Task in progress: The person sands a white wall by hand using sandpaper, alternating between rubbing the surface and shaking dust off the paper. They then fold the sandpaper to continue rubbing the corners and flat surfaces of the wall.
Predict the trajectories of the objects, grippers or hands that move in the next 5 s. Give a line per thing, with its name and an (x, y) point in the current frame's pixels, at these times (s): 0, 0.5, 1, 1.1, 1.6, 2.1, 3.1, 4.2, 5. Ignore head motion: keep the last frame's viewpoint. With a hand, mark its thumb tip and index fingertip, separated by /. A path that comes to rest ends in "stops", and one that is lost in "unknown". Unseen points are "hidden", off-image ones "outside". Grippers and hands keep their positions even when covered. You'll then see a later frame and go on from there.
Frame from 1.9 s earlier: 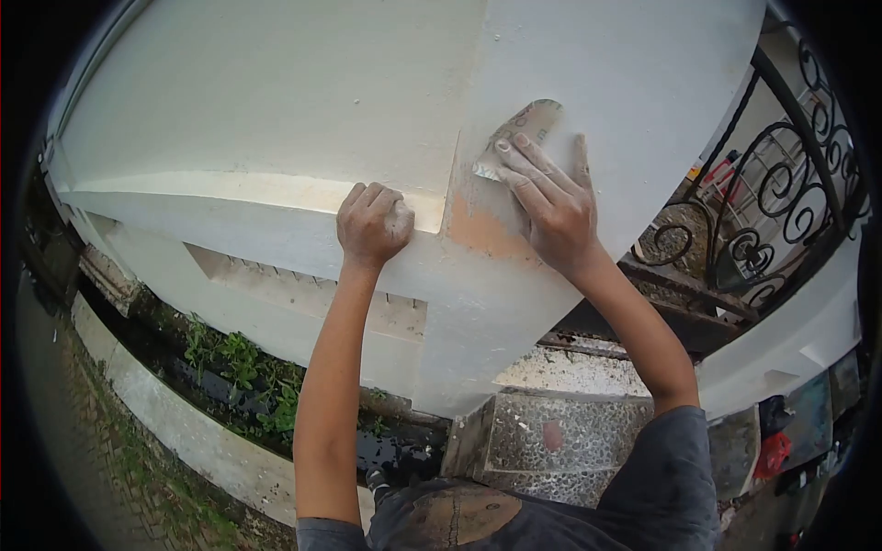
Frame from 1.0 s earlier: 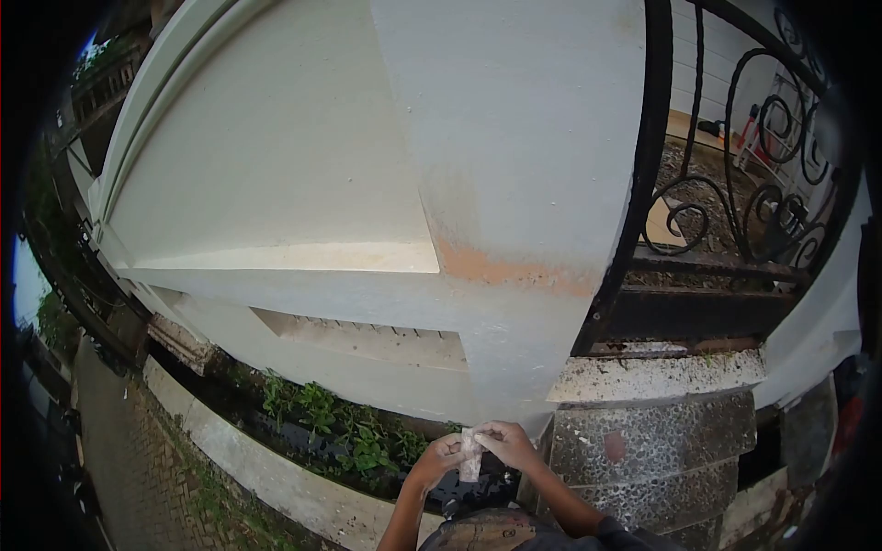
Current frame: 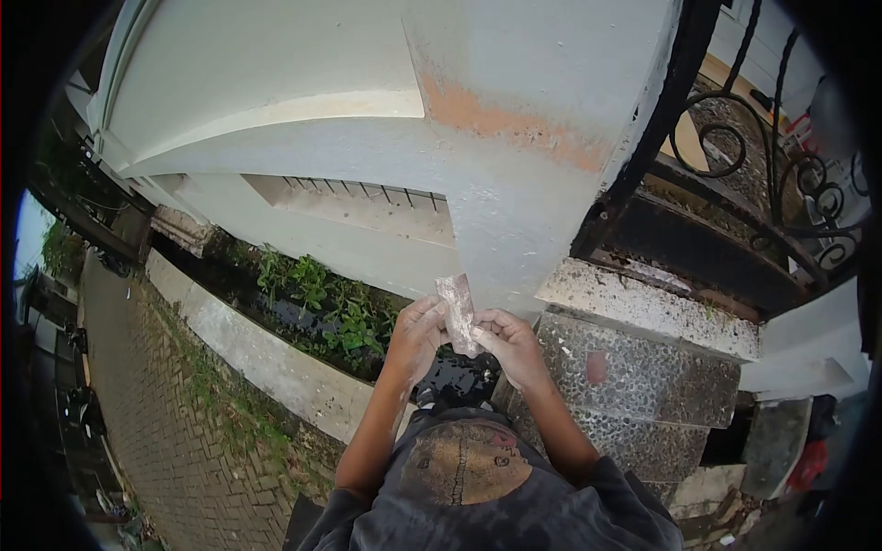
piece of sandpaper: (459, 315) (445, 320) (433, 320) (431, 320) (431, 290) (401, 191) (363, 6) (416, 23) (449, 9)
left hand: (443, 307)/(457, 302) (441, 318)/(450, 313) (425, 322)/(435, 314) (424, 322)/(432, 314) (424, 290)/(434, 285) (404, 198)/(404, 181) (371, 16)/outside (446, 48)/(456, 35) (445, 40)/(463, 28)
right hand: (474, 332)/(466, 321) (511, 290)/(505, 258) outside outside outside outside outside outside outside

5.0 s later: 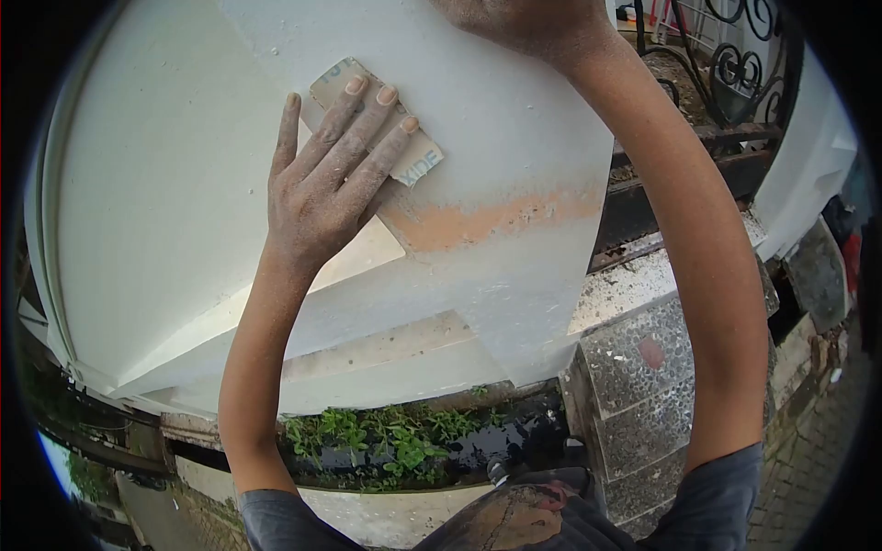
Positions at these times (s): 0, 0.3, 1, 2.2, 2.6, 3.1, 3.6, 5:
piece of sandpaper: (376, 121) (376, 123) (355, 103) (393, 150) (428, 203) (409, 178) (366, 138) (430, 194)
left hand: (390, 162)/(409, 139) (385, 161)/(404, 149) (368, 150)/(401, 124) (395, 194)/(424, 169) (409, 232)/(447, 222) (412, 217)/(438, 196) (388, 178)/(410, 164) (415, 221)/(443, 200)
right hand: outside outside outside outside (491, 136)/(469, 82) (494, 138)/(476, 87) (493, 144)/(476, 90) unknown

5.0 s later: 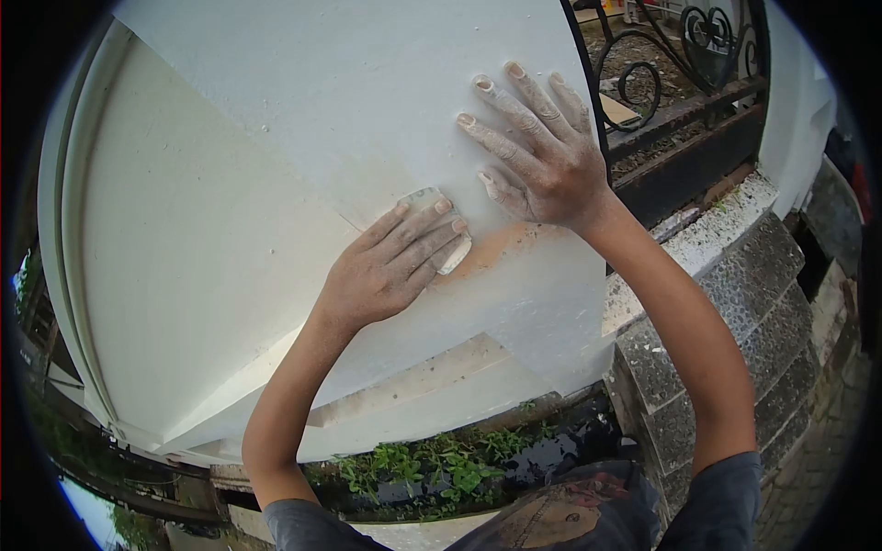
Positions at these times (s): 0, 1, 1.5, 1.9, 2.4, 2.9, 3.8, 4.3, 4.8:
piece of sandpaper: (436, 230) (437, 238) (430, 246) (376, 202) (383, 215) (374, 214) (390, 213) (419, 222) (443, 242)
left hand: (426, 258)/(448, 234) (421, 269)/(451, 255) (414, 265)/(437, 247) (391, 234)/(410, 212) (406, 253)/(422, 239) (395, 240)/(412, 219) (387, 234)/(408, 214) (417, 253)/(438, 228) (427, 268)/(453, 260)

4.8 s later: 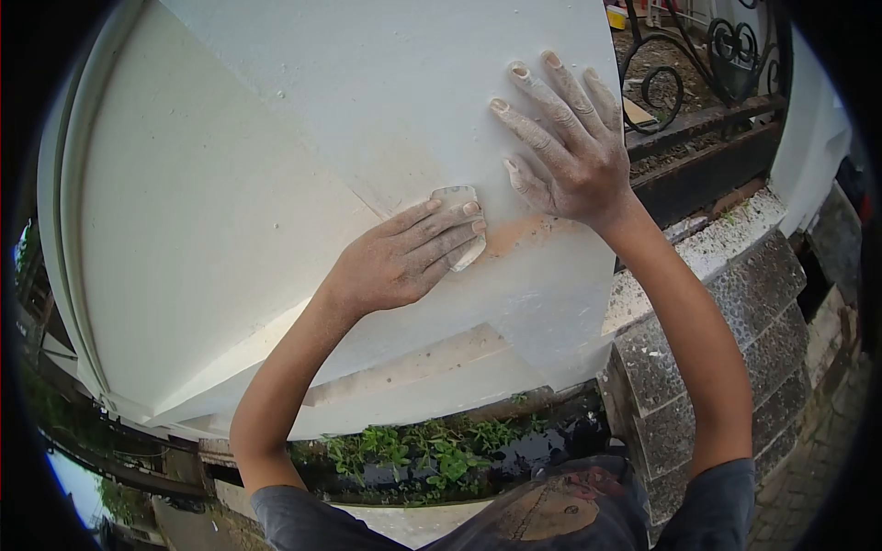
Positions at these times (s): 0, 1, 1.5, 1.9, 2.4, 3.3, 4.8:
piece of sandpaper: (458, 227) (429, 239) (385, 213) (372, 201) (352, 190) (428, 225) (448, 202)
left hand: (439, 253)/(467, 247) (420, 266)/(439, 258) (389, 242)/(404, 233) (386, 229)/(403, 222) (379, 221)/(390, 215) (412, 246)/(433, 235) (440, 244)/(451, 219)

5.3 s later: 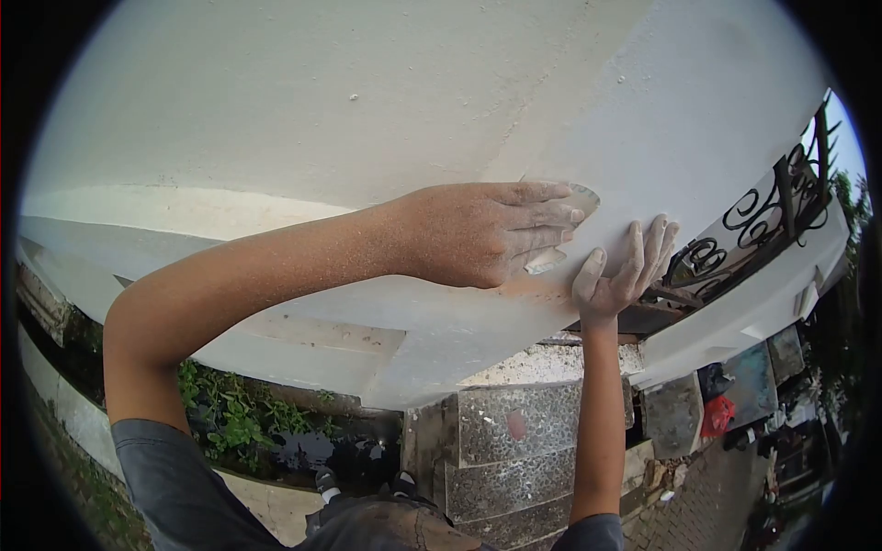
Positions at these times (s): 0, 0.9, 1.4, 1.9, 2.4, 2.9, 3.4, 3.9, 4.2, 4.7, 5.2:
piece of sandpaper: (560, 226) (537, 264) (557, 239) (555, 190) (566, 198) (534, 266) (533, 276) (564, 245) (554, 257) (584, 188) (571, 233)
left hand: (520, 248)/(538, 234) (499, 279)/(515, 270) (514, 270)/(538, 266) (502, 246)/(522, 242) (521, 235)/(549, 223) (495, 273)/(512, 270) (501, 286)/(515, 284) (525, 271)/(545, 266) (517, 288)/(527, 284) (533, 250)/(550, 244) (523, 258)/(545, 253)

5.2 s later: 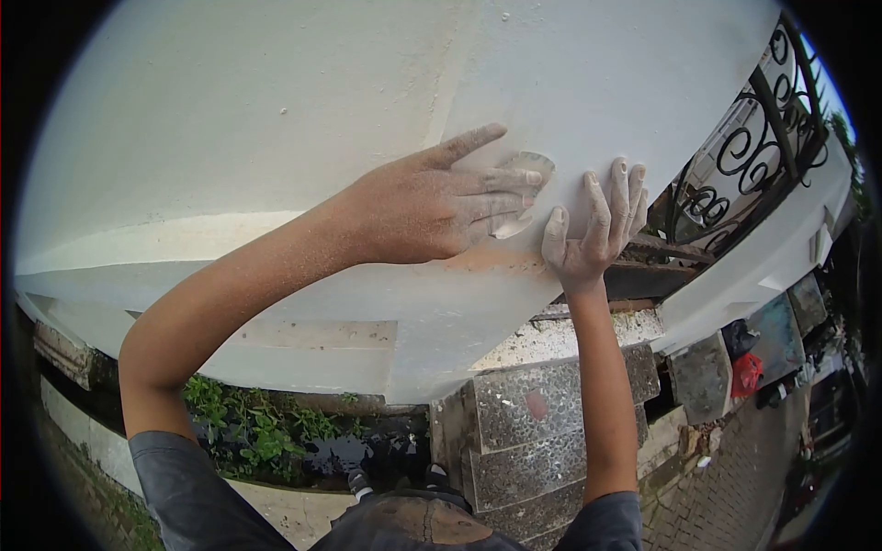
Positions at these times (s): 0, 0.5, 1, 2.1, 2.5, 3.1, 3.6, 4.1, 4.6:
piece of sandpaper: (520, 193) (501, 238) (516, 206) (535, 113) (499, 239) (493, 242) (514, 137) (512, 209) (505, 237)
left hand: (472, 227)/(496, 219) (466, 255)/(484, 253) (479, 241)/(502, 232) (488, 189)/(515, 182) (462, 258)/(479, 258) (462, 263)/(484, 262) (479, 195)/(514, 191) (469, 234)/(498, 232) (471, 252)/(501, 250)

